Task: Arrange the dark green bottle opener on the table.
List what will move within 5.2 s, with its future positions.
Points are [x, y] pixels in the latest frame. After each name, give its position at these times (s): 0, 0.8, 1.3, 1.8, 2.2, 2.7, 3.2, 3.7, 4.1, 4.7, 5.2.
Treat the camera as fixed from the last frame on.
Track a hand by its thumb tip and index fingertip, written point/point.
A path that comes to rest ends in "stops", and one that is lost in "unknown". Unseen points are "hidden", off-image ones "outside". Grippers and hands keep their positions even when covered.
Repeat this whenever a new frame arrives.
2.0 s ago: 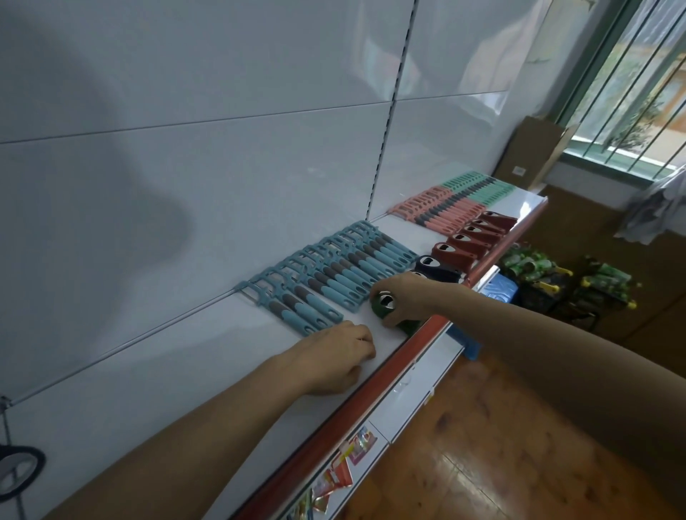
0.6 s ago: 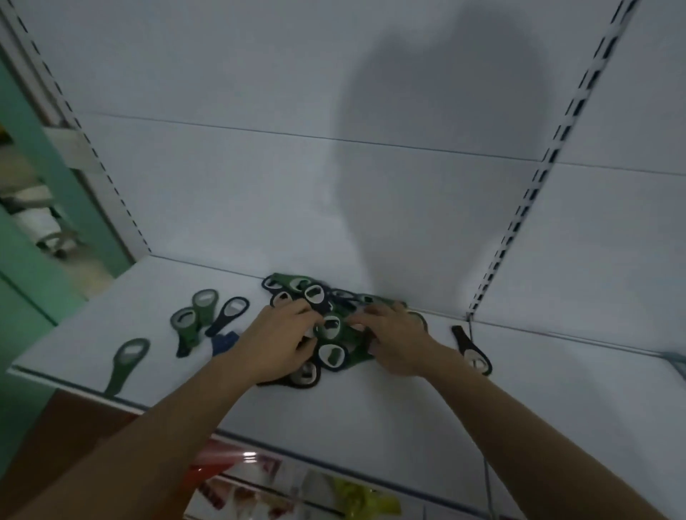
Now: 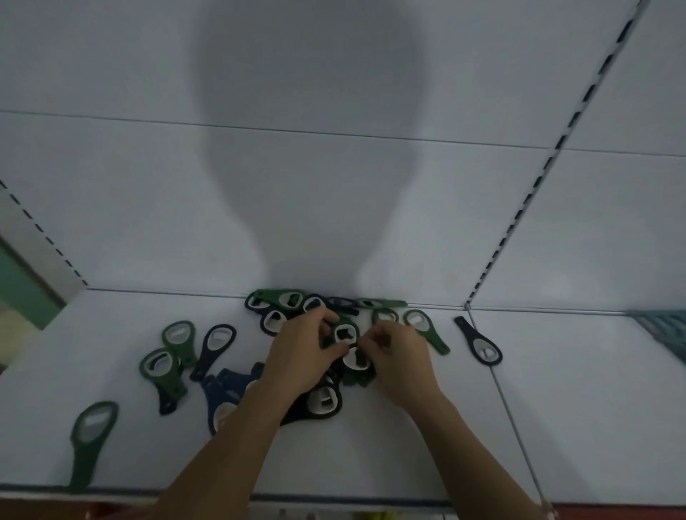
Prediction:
stack of dark green bottle openers: [339, 335] [281, 316] [247, 307] [237, 314] [265, 325] [300, 352] [236, 333] [164, 330] [194, 326] [210, 335] [210, 339]
left hand: [350, 344]/[338, 316] [267, 301]/[278, 299] [235, 290]/[244, 279] [247, 305]/[251, 282] [279, 317]/[282, 295] [308, 335]/[318, 338] [253, 312]/[256, 292] [178, 291]/[188, 274] [205, 287]/[218, 292] [228, 304]/[242, 299] [227, 312]/[244, 304]
right hand: [362, 337]/[366, 345] [374, 318]/[373, 324] [315, 325]/[314, 302] [309, 319]/[310, 293] [353, 289]/[359, 293] [311, 299]/[314, 303] [307, 306]/[311, 300] [291, 305]/[262, 280] [312, 304]/[293, 287] [321, 302]/[308, 289] [333, 305]/[320, 294]

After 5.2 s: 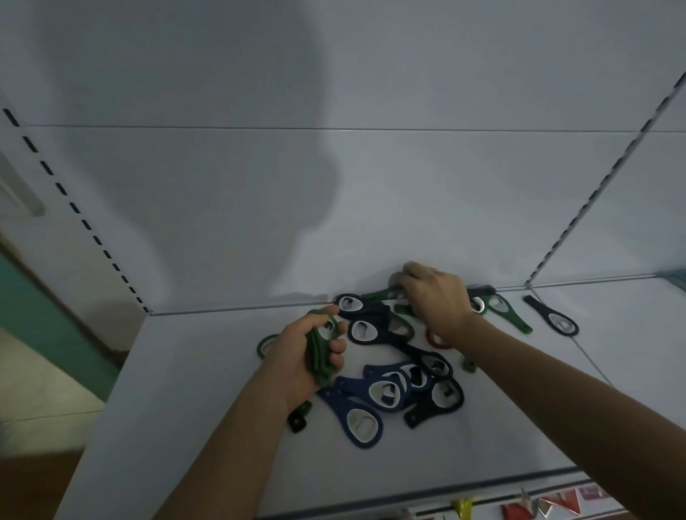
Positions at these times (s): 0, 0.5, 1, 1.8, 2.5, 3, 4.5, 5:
stack of dark green bottle openers: [320, 348] [332, 332] [200, 359] [248, 340] [533, 296] outside outside outside
left hand: [335, 319]/[344, 309] [332, 280]/[370, 303] [222, 335]/[225, 306] [252, 303]/[259, 292] [558, 305]/[531, 263] outside/[683, 277] [638, 317]/[664, 322] outside
right hand: [412, 300]/[399, 290] [379, 285]/[379, 284] [262, 401]/[269, 336] [288, 313]/[284, 318] [515, 331]/[531, 259] outside outside outside

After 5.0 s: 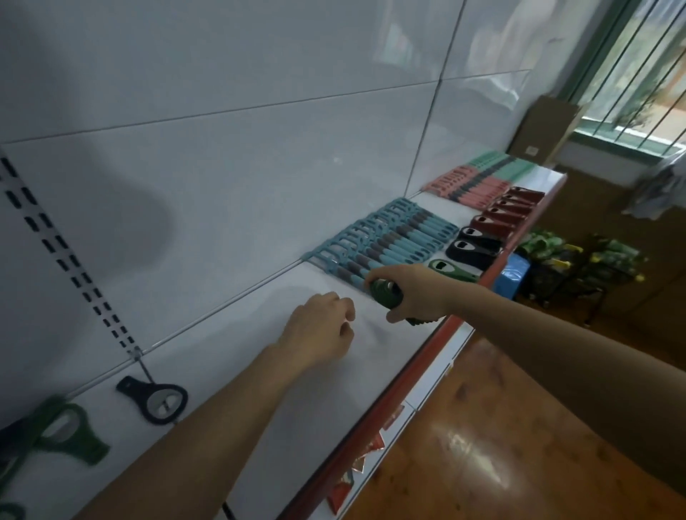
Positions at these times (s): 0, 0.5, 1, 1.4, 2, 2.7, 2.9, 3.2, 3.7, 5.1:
stack of dark green bottle openers: [394, 298] [437, 287] [433, 296] [432, 297] [429, 296] [428, 295] [429, 295] [431, 296] [439, 302] hidden
left hand: [346, 319]/[353, 312] [399, 323]/[397, 320] [396, 327]/[391, 325] [395, 326]/[391, 325] [394, 325]/[388, 325] [392, 324]/[387, 324] [392, 325]/[387, 324] [392, 325]/[387, 324] [327, 331]/[323, 328] outside
right hand: [388, 315]/[366, 284] [421, 298]/[414, 265] [425, 306]/[412, 277] [425, 309]/[416, 275] [425, 306]/[419, 273] [433, 308]/[421, 279] [434, 306]/[423, 279] [435, 307]/[424, 279] [385, 299]/[388, 268] outside

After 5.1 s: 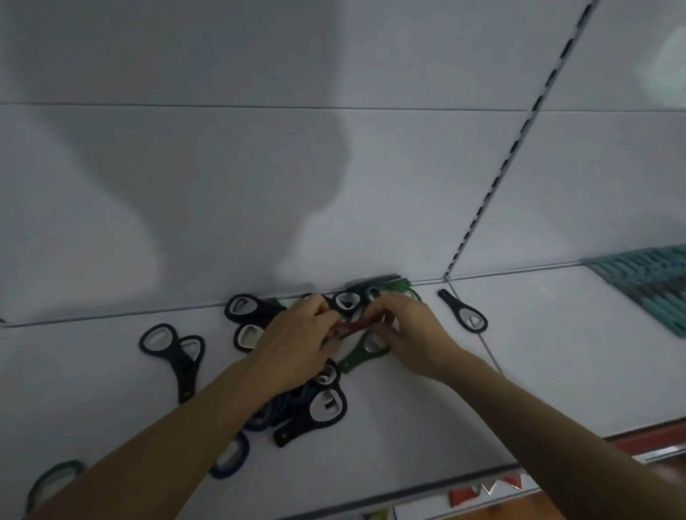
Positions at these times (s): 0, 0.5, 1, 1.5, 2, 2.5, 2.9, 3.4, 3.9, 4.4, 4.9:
stack of dark green bottle openers: hidden hidden [363, 349] [423, 319] [439, 308] [430, 328] [419, 323] [360, 315] [351, 317] [265, 333] [275, 321]
red bottle opener: [356, 325] [302, 282] [307, 313] [326, 313] stops
dark blue bottle opener: hidden hidden hidden hidden hidden [347, 311] [347, 311] [343, 312] [340, 314] [337, 315] [355, 296]
left hand: [345, 336]/[340, 323] [294, 289]/[298, 277] [302, 313]/[302, 301] [382, 314]/[368, 307] [356, 315]/[365, 283] [433, 338]/[432, 324] [420, 316]/[431, 301] [383, 314]/[370, 281] [358, 303]/[349, 287] [278, 313]/[279, 303] [290, 306]/[292, 298]
right hand: [378, 327]/[366, 322] [383, 300]/[380, 283] [364, 356]/[349, 335] [422, 313]/[421, 315] [443, 298]/[436, 294] [432, 299]/[428, 298] [422, 303]/[429, 295] [399, 312]/[404, 292] [373, 297]/[382, 315] [336, 318]/[339, 312] [358, 313]/[352, 268]

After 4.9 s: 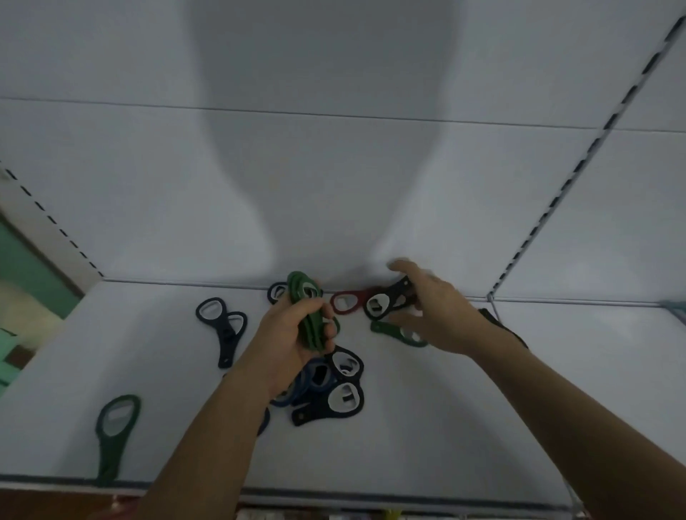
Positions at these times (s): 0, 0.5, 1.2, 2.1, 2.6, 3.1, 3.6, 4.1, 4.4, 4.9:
stack of dark green bottle openers: [308, 310] [343, 329] [229, 308] [28, 419] [212, 328] [276, 299] [328, 307] [419, 340] [474, 342] [493, 362]
dark green bottle opener: [115, 432] [115, 432] hidden [126, 392] hidden hidden hidden hidden hidden hidden
dark blue bottle opener: [388, 300] [410, 308] stops
left hand: [323, 299]/[326, 291] [365, 304]/[372, 300] [254, 308]/[262, 273] [41, 370]/[63, 364] [237, 307]/[244, 289] [298, 269]/[301, 262] [350, 284]/[357, 278] [452, 367]/[442, 269] [489, 369]/[472, 266] [506, 392]/[489, 294]
right hand: [389, 317]/[389, 272] [429, 352]/[429, 325] [310, 321]/[329, 314] [138, 388]/[133, 387] [309, 296]/[322, 295] [318, 327]/[339, 329] [374, 292]/[366, 294] [442, 318]/[446, 303] [464, 351]/[478, 302] [476, 375]/[489, 317]

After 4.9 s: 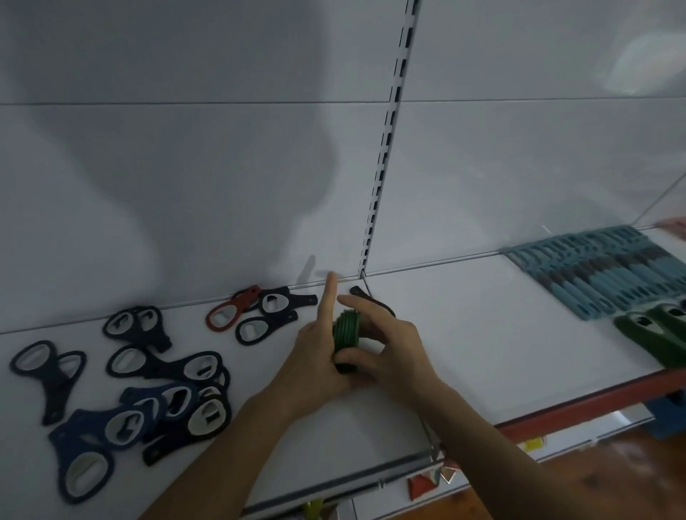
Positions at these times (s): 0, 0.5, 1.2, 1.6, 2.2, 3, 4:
stack of dark green bottle openers: [346, 339] [390, 327] [466, 324] [480, 321] [541, 312] [559, 315] [583, 343]
left hand: [370, 363]/[328, 273] [425, 368]/[378, 254] [487, 365]/[458, 253] [492, 302]/[453, 244] [474, 300]/[482, 294] [499, 303]/[506, 294] [527, 309]/[523, 301]
right hand: [333, 355]/[337, 296] [382, 327]/[384, 293] [459, 309]/[462, 297] [480, 295]/[480, 283] [515, 312]/[529, 287] [533, 318]/[539, 295] [565, 346]/[559, 319]

